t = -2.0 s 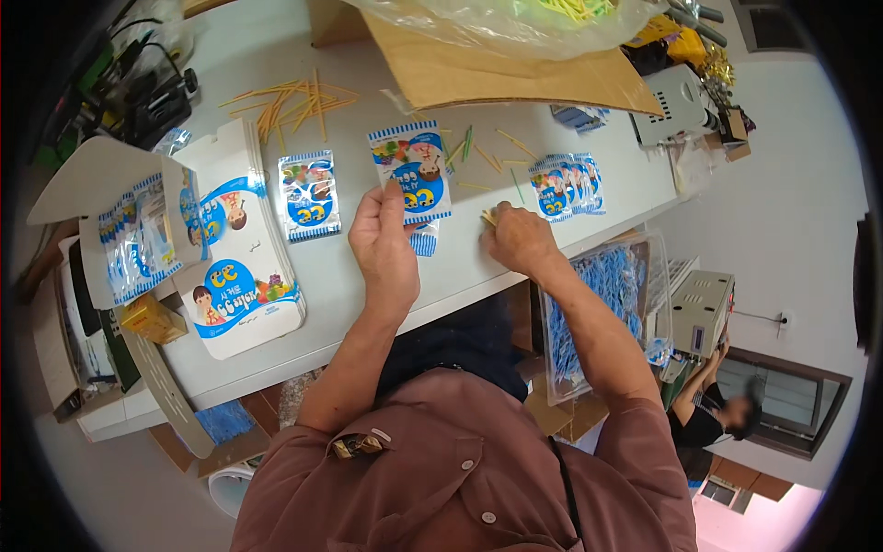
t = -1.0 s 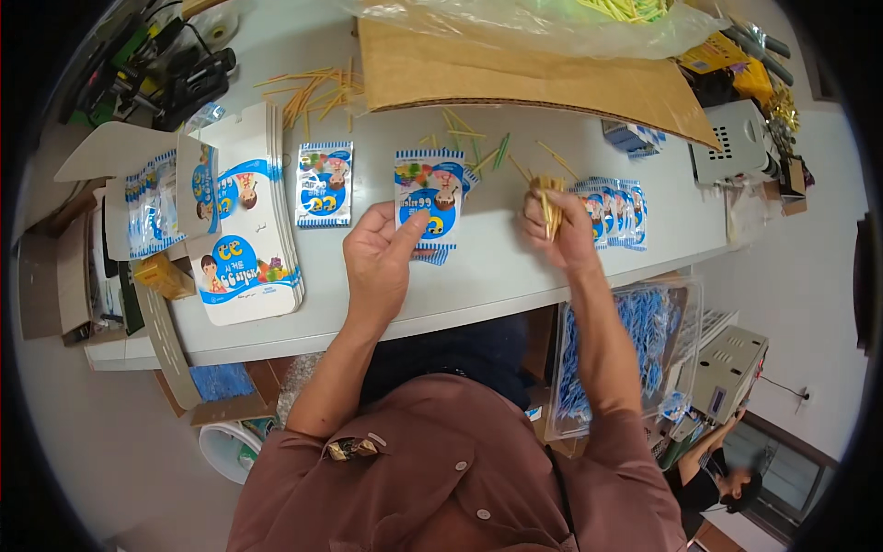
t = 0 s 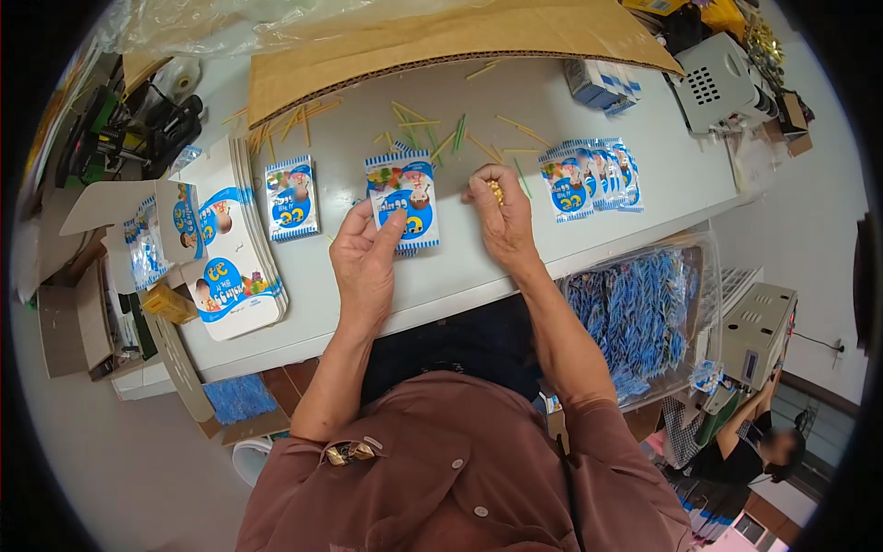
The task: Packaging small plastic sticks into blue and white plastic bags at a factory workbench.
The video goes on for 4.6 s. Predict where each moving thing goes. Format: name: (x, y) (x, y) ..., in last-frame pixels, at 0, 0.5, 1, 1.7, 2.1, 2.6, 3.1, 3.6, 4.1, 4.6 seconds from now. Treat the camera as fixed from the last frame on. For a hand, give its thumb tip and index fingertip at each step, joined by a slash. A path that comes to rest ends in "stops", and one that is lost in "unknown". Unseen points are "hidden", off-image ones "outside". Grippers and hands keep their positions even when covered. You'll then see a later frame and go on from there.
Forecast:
blue and white plastic bag: (403, 200) (434, 216) (456, 252) (461, 263) (446, 262) (472, 293) (471, 295) (464, 295) (471, 290) (467, 272)
bunch of yellow plastic sticks: (497, 193) (515, 197) (520, 209) (512, 217) (512, 221) (522, 234) (515, 257) (505, 252) (491, 250) (476, 233)
left hand: (396, 212)/(396, 201) (435, 213)/(436, 205) (448, 248)/(454, 249) (453, 261)/(457, 264) (449, 257)/(455, 262) (468, 287)/(475, 300) (467, 289)/(477, 298) (464, 287)/(472, 293) (466, 281)/(477, 286) (464, 266)/(472, 256)
right hand: (475, 183)/(477, 182) (538, 159)/(530, 161) (558, 161)/(542, 158) (548, 174)/(534, 170) (547, 180)/(534, 177) (570, 185)/(547, 184) (556, 207)/(529, 210) (530, 205)/(506, 210) (510, 205)/(468, 220) (502, 206)/(448, 205)

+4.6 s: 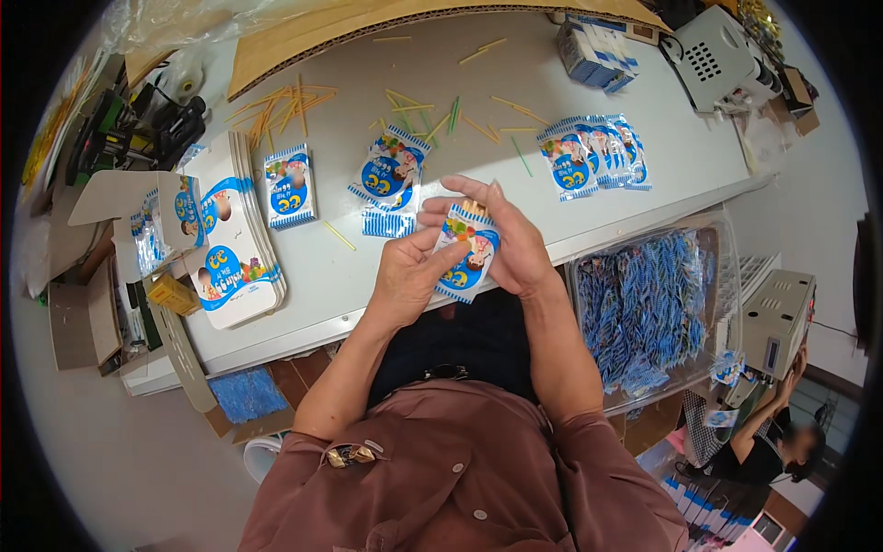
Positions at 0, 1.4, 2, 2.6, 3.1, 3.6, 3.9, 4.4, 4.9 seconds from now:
blue and white plastic bag: (465, 253) (449, 217) (564, 156) (569, 146) (599, 184) hidden hidden hidden hidden
stack of filled blue and white bags: (593, 155) (593, 155) (596, 146) (582, 143) (622, 176) (608, 163) (619, 185) (613, 178) (604, 182)
left hand: (462, 246)/(471, 237) (445, 213)/(454, 197) (566, 178)/(558, 166) (564, 180)/(563, 177) (598, 206)/(580, 152) (607, 206)/(597, 137) (611, 217)/(609, 153) (602, 202)/(603, 132) (593, 204)/(601, 127)
right hand: (497, 181)/(444, 185) (477, 230)/(464, 205) (601, 137)/(613, 141) (553, 151)/(599, 138) (597, 188)/(609, 164) (586, 204)/(620, 138) (594, 212)/(627, 153) (592, 203)/(618, 150) (592, 203)/(616, 152)

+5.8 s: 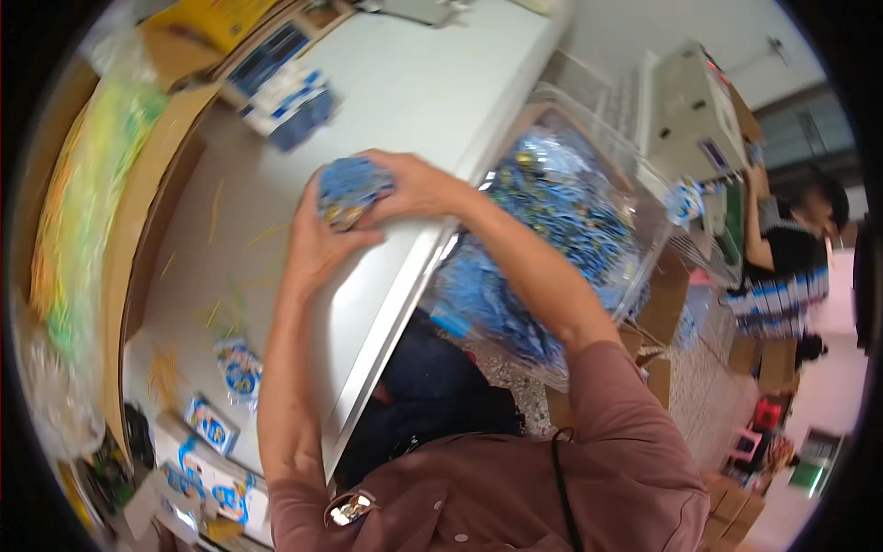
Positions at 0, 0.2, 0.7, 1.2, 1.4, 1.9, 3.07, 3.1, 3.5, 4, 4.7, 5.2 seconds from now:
stack of filled blue and white bags: (353, 192) (344, 189) (488, 207) (574, 148) (547, 152) (540, 152) hidden hidden hidden hidden hidden hidden
blue and white plastic bag: (237, 367) (237, 367) (237, 367) (237, 367) (237, 367) (237, 367) (237, 367) (237, 367) (247, 358) (245, 387) (264, 394) (260, 385)
left hand: (381, 221)/(353, 180) (374, 223)/(352, 186) (493, 229)/(466, 155) (525, 325)/(498, 323) (494, 341)/(479, 355) (488, 330)/(477, 317) (261, 410)/(243, 412) (254, 404)/(235, 408) (252, 368)/(237, 373) (260, 402)/(267, 404) (269, 401)/(274, 390) (266, 394)/(269, 384)
right hand: (368, 224)/(350, 174) (354, 230)/(339, 173) (485, 242)/(475, 177) (570, 157)/(583, 131) (542, 162)/(551, 130) (538, 129)/(530, 132) (416, 225)/(410, 213) (390, 244)/(385, 231) (294, 352)/(293, 334) (258, 381)/(250, 367) unknown

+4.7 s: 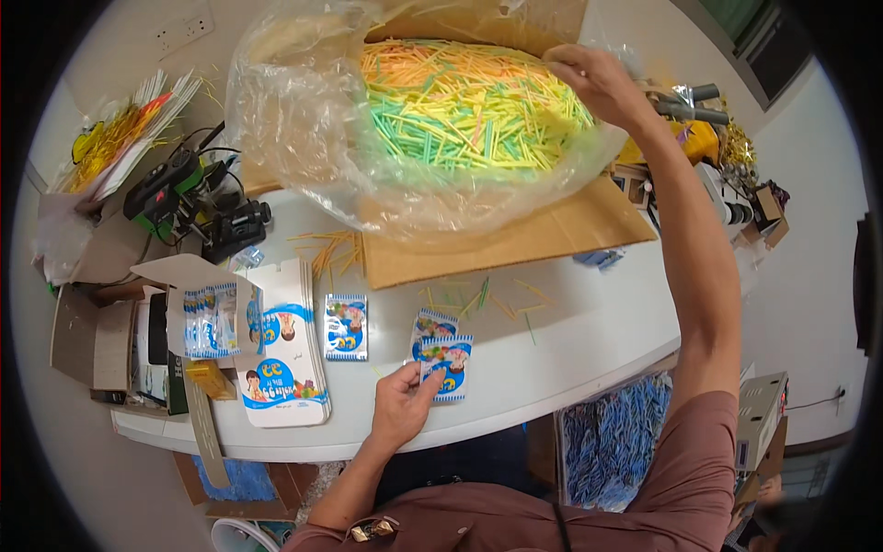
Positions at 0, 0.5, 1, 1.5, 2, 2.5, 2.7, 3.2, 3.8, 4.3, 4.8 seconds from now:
blue and white plastic bag: (443, 367) (441, 358) (438, 360) (395, 377) (460, 347) (443, 360) (455, 366) (468, 382) (480, 402) (478, 407) (478, 394)
bunch of orange-yellow plastic sticks: hidden hidden (506, 31) (573, 293) (492, 375) (514, 340) (525, 339) (514, 347) (531, 350) (506, 366) (498, 352)
left hand: (440, 374)/(444, 371) (436, 367)/(439, 363) (433, 368)/(438, 367) (403, 392)/(408, 360) (461, 359)/(464, 345) (441, 357)/(441, 348) (450, 364)/(453, 359) (465, 378)/(469, 373) (471, 396)/(475, 399) (472, 397)/(477, 394) (476, 381)/(479, 370)
right hand: (553, 65)/(550, 58) (483, 65)/(482, 55) (511, 42)/(516, 40) (571, 313)/(571, 340) (484, 388)/(477, 401) (506, 344)/(496, 340) (525, 327)/(510, 325) (530, 328)/(513, 330) (550, 334)/(531, 333) (513, 359)/(499, 362) (489, 350)/(474, 349)

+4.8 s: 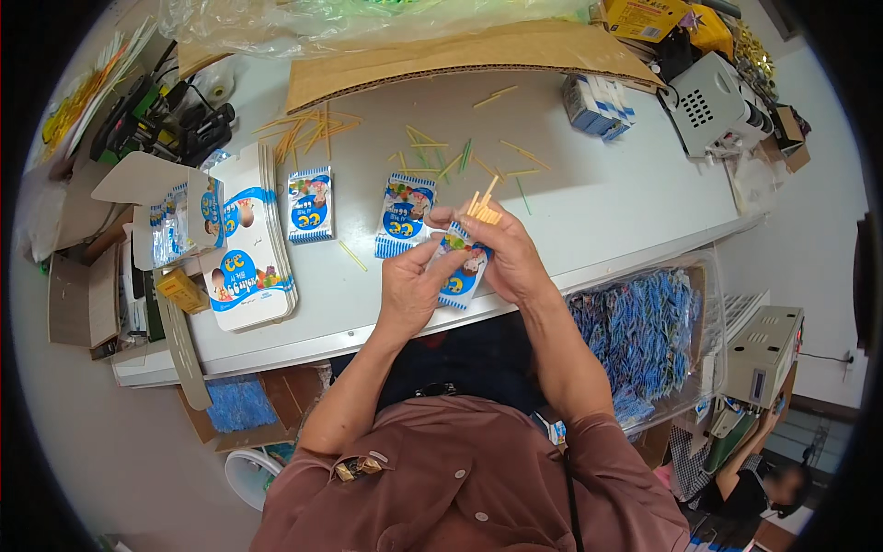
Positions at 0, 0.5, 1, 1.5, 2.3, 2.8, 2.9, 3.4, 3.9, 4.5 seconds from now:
blue and white plastic bag: (459, 266) (454, 221) (445, 213) (442, 219) (461, 228) (562, 188) (593, 189) (599, 202) stops
bunch of orange-yellow plastic sticks: (481, 214) (464, 179) (452, 173) (456, 193) (461, 223) hidden hidden hidden hidden hidden
blue and white plastic bag: (407, 208) (407, 208) (407, 208) (407, 208) (407, 208) (407, 208) (407, 208) (406, 207) (402, 198) (384, 213)
left hand: (458, 253)/(463, 241) (452, 209)/(457, 198) (438, 200)/(445, 194) (436, 204)/(441, 193) (462, 237)/(460, 211) (420, 212)/(388, 194) (401, 211)/(370, 202) (384, 215)/(379, 221) (389, 217)/(380, 207) (389, 230)/(385, 219)
right hand: (469, 211)/(452, 213) (476, 167)/(440, 170) (491, 153)/(494, 130) (480, 188)/(462, 172) (479, 232)/(474, 214) (559, 192)/(554, 182) (591, 188)/(586, 183) (673, 71)/(672, 58) outside outside

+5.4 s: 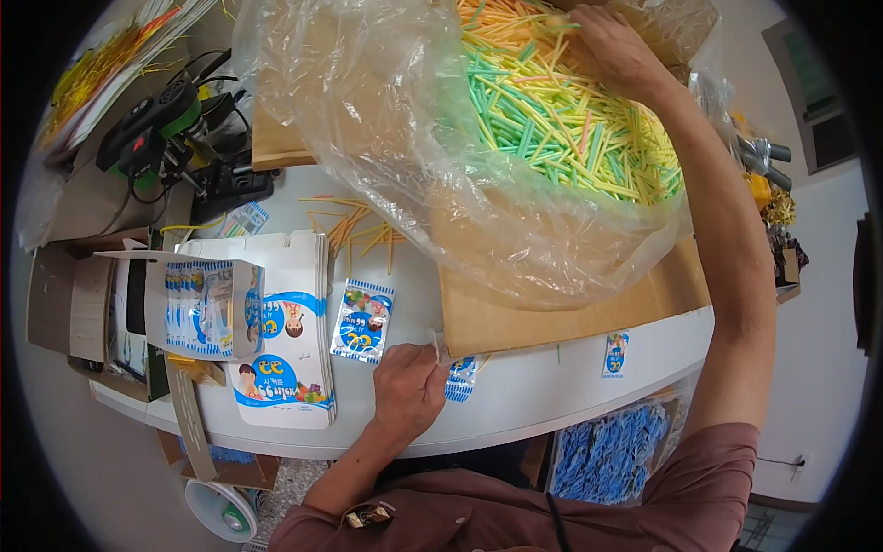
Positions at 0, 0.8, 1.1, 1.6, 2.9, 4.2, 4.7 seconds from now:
blue and white plastic bag: (444, 353) (453, 399) (481, 446) (547, 403) (509, 384) (511, 424) (521, 444)
bunch of orange-yellow plastic sticks: hidden (650, 53) (753, 179) (552, 360) (549, 349) (560, 372) (561, 397)
left hand: (441, 365)/(439, 357) (432, 377)/(434, 389) (434, 396)/(449, 388) (504, 366)/(519, 352) (470, 349)/(477, 337) (496, 392)/(496, 391) (505, 410)/(509, 416)
right hand: (572, 51)/(566, 27) (652, 72)/(657, 72) (759, 161)/(744, 165) (552, 351)/(539, 341) (538, 347)/(534, 339) (590, 353)/(583, 345) (591, 379)/(582, 370)

